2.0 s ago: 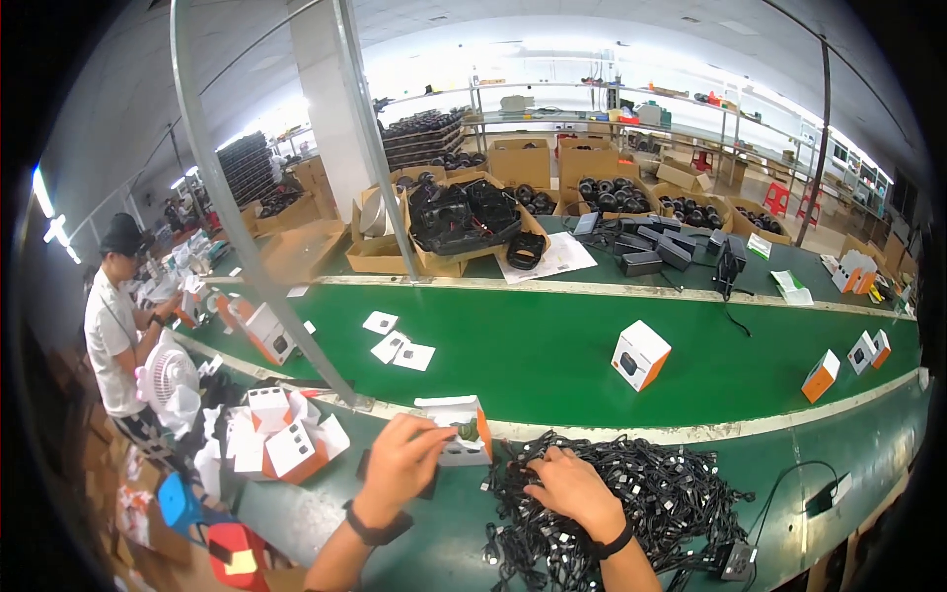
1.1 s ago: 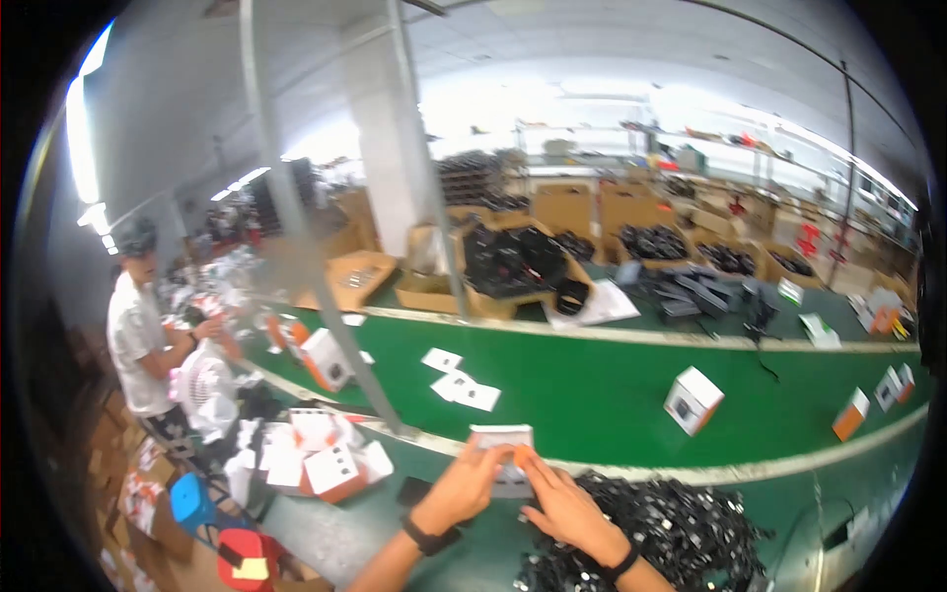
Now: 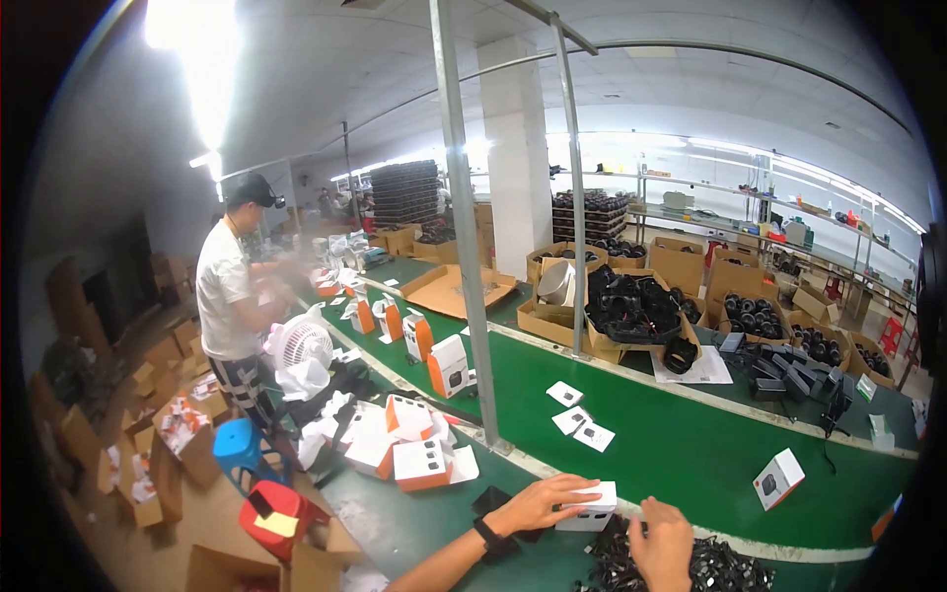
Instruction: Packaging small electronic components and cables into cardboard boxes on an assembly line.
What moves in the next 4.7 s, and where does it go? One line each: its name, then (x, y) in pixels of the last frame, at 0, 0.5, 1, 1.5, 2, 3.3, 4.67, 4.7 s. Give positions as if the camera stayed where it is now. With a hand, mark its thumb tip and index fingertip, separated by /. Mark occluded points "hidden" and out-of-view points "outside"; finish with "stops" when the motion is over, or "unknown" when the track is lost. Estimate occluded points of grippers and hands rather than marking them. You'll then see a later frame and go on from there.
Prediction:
white and orange product box: (589, 506) (608, 492) (634, 495) (634, 494) (738, 483) (830, 509) stops
bunch of white instruction leaflets: (577, 420) (577, 420) (577, 420) (577, 420) (577, 420) (646, 461) (643, 420) (635, 412)
left hand: (584, 509)/(602, 492) (571, 506)/(594, 489) (591, 507)/(601, 496) (583, 510)/(603, 488) (734, 491)/(737, 473) (622, 482)/(618, 447) (626, 443)/(620, 420) (618, 429)/(610, 408)
right hand: (639, 519)/(650, 507) (696, 539)/(704, 518) (698, 551)/(709, 528) (702, 547)/(713, 529) (716, 552)/(728, 531) stops

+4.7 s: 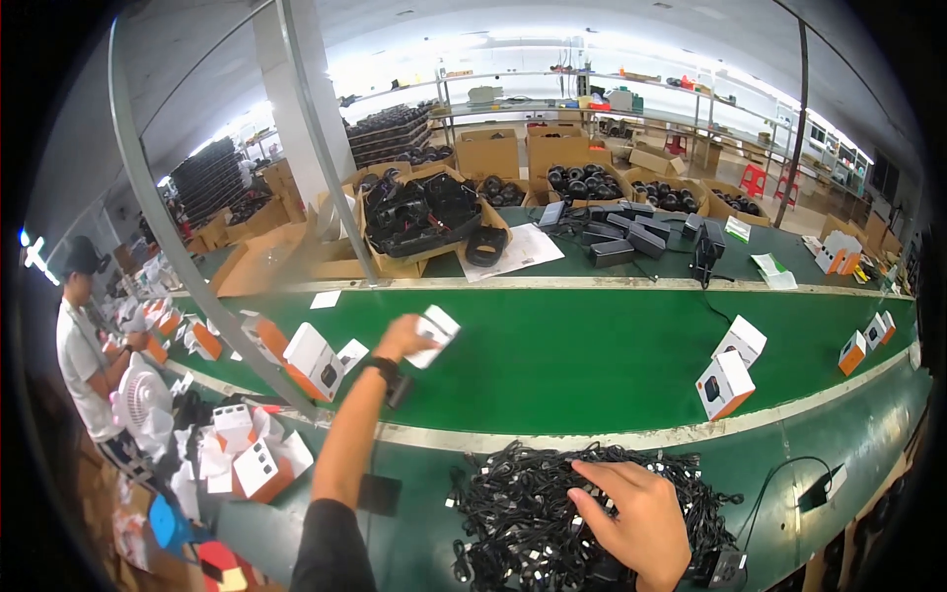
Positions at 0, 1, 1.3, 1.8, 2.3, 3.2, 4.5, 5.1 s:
bunch of white instruction leaflets: (432, 334) (375, 347) (376, 342) (228, 571) outside hidden hidden hidden
plain white card: (326, 299) (326, 299) (326, 299) (326, 299) (326, 299) (326, 299) (452, 341) outside
left hand: (442, 351)/(427, 329) (380, 366)/(365, 349) (383, 353)/(369, 327) (223, 573)/(212, 560) outside (427, 353)/(416, 330) (464, 353)/(446, 329) outside
right hand: (576, 497)/(582, 468) (576, 494)/(584, 465) (569, 499)/(573, 472) outside unknown

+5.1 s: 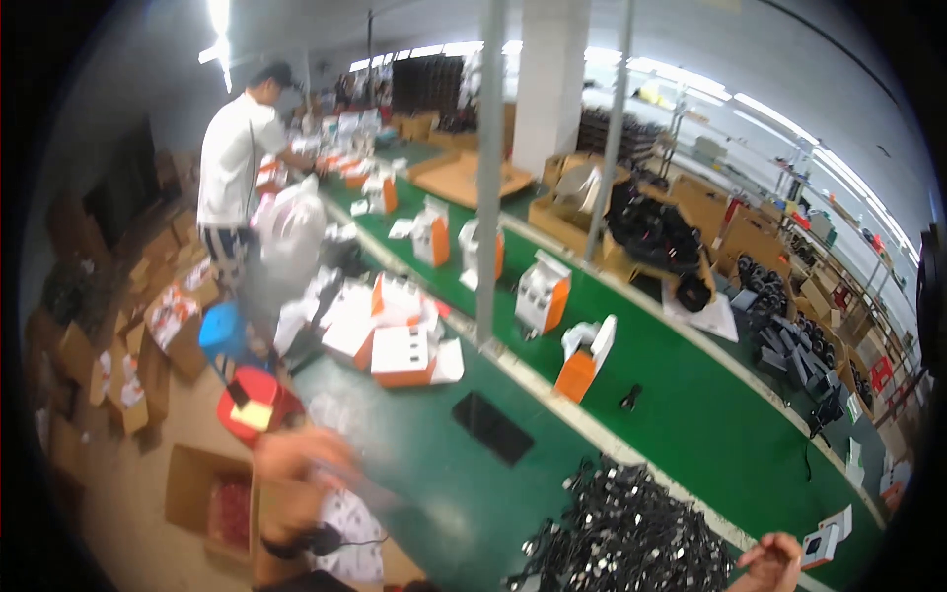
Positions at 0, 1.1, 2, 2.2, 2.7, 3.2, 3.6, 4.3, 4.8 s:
white and orange product box: (586, 360) (586, 360) (657, 423) (678, 417) (657, 394) (672, 393) (702, 414) (714, 425) (716, 429)
coiled black USB cable: (630, 397) (646, 414) (703, 437) (731, 442) (759, 447) stops
left hand: (350, 481)/(346, 469) (539, 401)/(569, 345) (622, 422)/(658, 394) (627, 433)/(659, 396) (619, 398)/(618, 366) (639, 416)/(641, 387) (641, 429)/(663, 407) (652, 436)/(680, 426) (646, 436)/(663, 417)
right hand: (805, 565)/(785, 533) (648, 428)/(653, 419) (683, 454)/(693, 439) (705, 464)/(718, 448) (644, 409)/(646, 393) (652, 415)/(658, 398) (677, 422)/(687, 405) (675, 460)/(679, 432) (679, 460)/(677, 434)

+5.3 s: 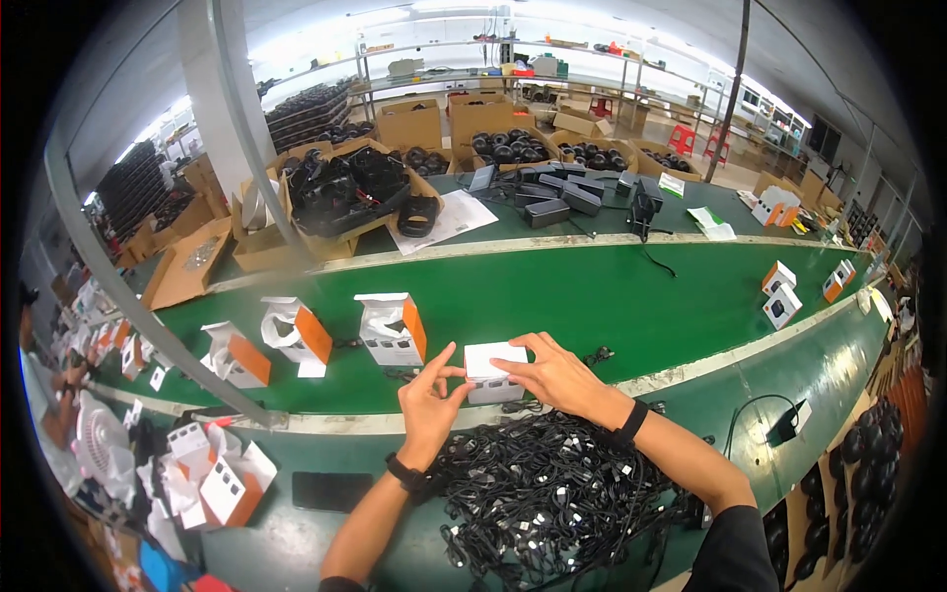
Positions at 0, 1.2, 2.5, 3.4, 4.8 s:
white and orange product box: (494, 371) (549, 357) (642, 327) stops
white and orange product box: (391, 330) (391, 330) (391, 330) (459, 344) (549, 297)
coiled black USB cable: (599, 355) hidden (459, 341) (483, 322) hidden
left hand: (475, 386)/(455, 342) (515, 370)/(507, 352) (441, 343)/(420, 305) (476, 318)/(469, 297) (406, 344)/(367, 289)
right hand: (520, 379)/(498, 360) (617, 347)/(596, 317) (491, 356)/(481, 343) (505, 333)/(509, 318) (524, 314)/(523, 303)

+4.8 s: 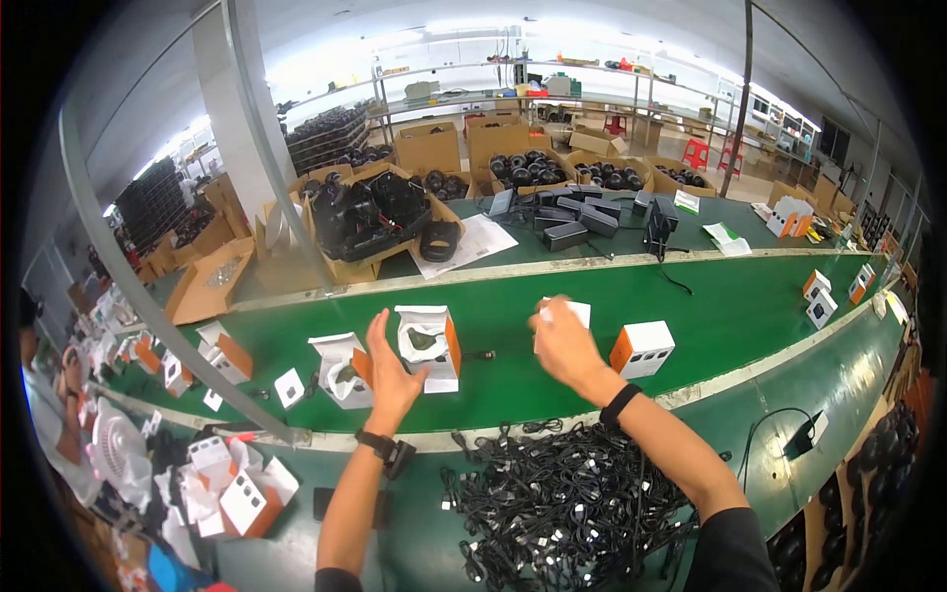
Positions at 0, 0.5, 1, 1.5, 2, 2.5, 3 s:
white and orange product box: (567, 321) (681, 312) stops
white and orange product box: (428, 342) (449, 355) (467, 357) (474, 349) (489, 348) (505, 345) (518, 352)
coiled black USB cable: (482, 355) (513, 364) (464, 347) (464, 342) hidden hidden hidden
left hand: (429, 366)/(391, 313) (446, 357)/(413, 327) (450, 350)/(466, 335) (473, 359)/(435, 313) (490, 349)/(475, 308) (503, 358)/(506, 332) (506, 364)/(512, 342)
right hand: (545, 336)/(543, 325) (525, 365)/(523, 362) (486, 356)/(484, 347) (488, 344)/(483, 339) (508, 353)/(505, 338) (523, 343)/(521, 321) (531, 359)/(528, 345)

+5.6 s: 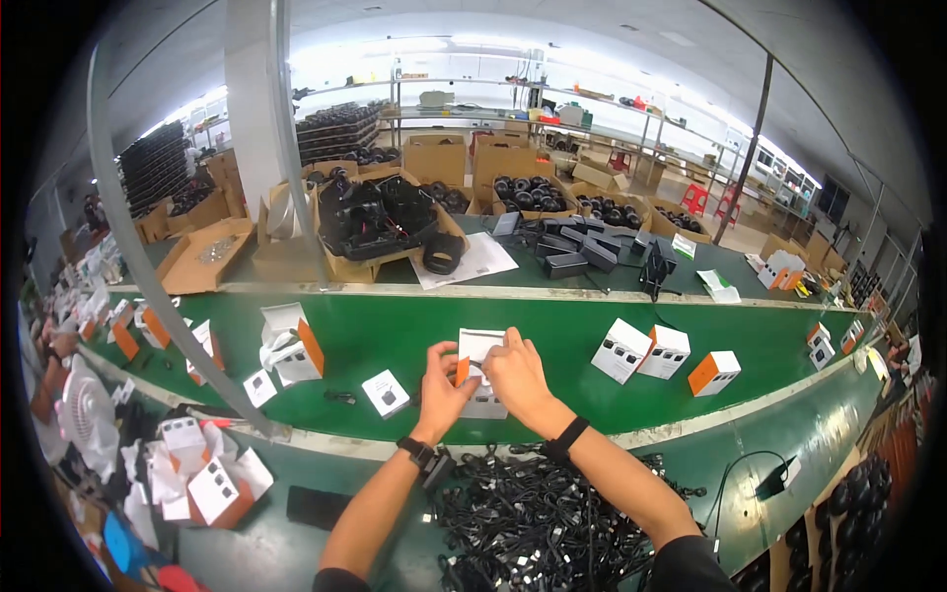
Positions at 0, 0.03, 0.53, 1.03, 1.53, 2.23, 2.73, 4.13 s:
white and orange product box: (481, 377) (482, 378) (496, 389) (513, 388) (533, 385) (587, 368) stops
white instruction leaflet: (385, 392) (385, 392) (385, 392) (385, 392) (385, 392) (423, 414) (390, 434) (330, 406)
coiled black USB cable: (340, 397) (340, 397) (340, 397) (340, 397) (340, 397) (486, 389) (489, 438) (387, 349)
left hand: (482, 382)/(457, 347) (481, 381)/(456, 347) (488, 390)/(481, 356) (491, 390)/(499, 373) (493, 398)/(498, 362) (416, 422)/(405, 410) (404, 433)/(404, 408) (332, 412)/(327, 382)
right hand: (498, 373)/(496, 367) (500, 375)/(497, 368) (512, 400)/(508, 383) (520, 395)/(515, 377) (521, 397)/(527, 369) (509, 395)/(501, 381) (504, 437)/(508, 427) (395, 372)/(393, 355)

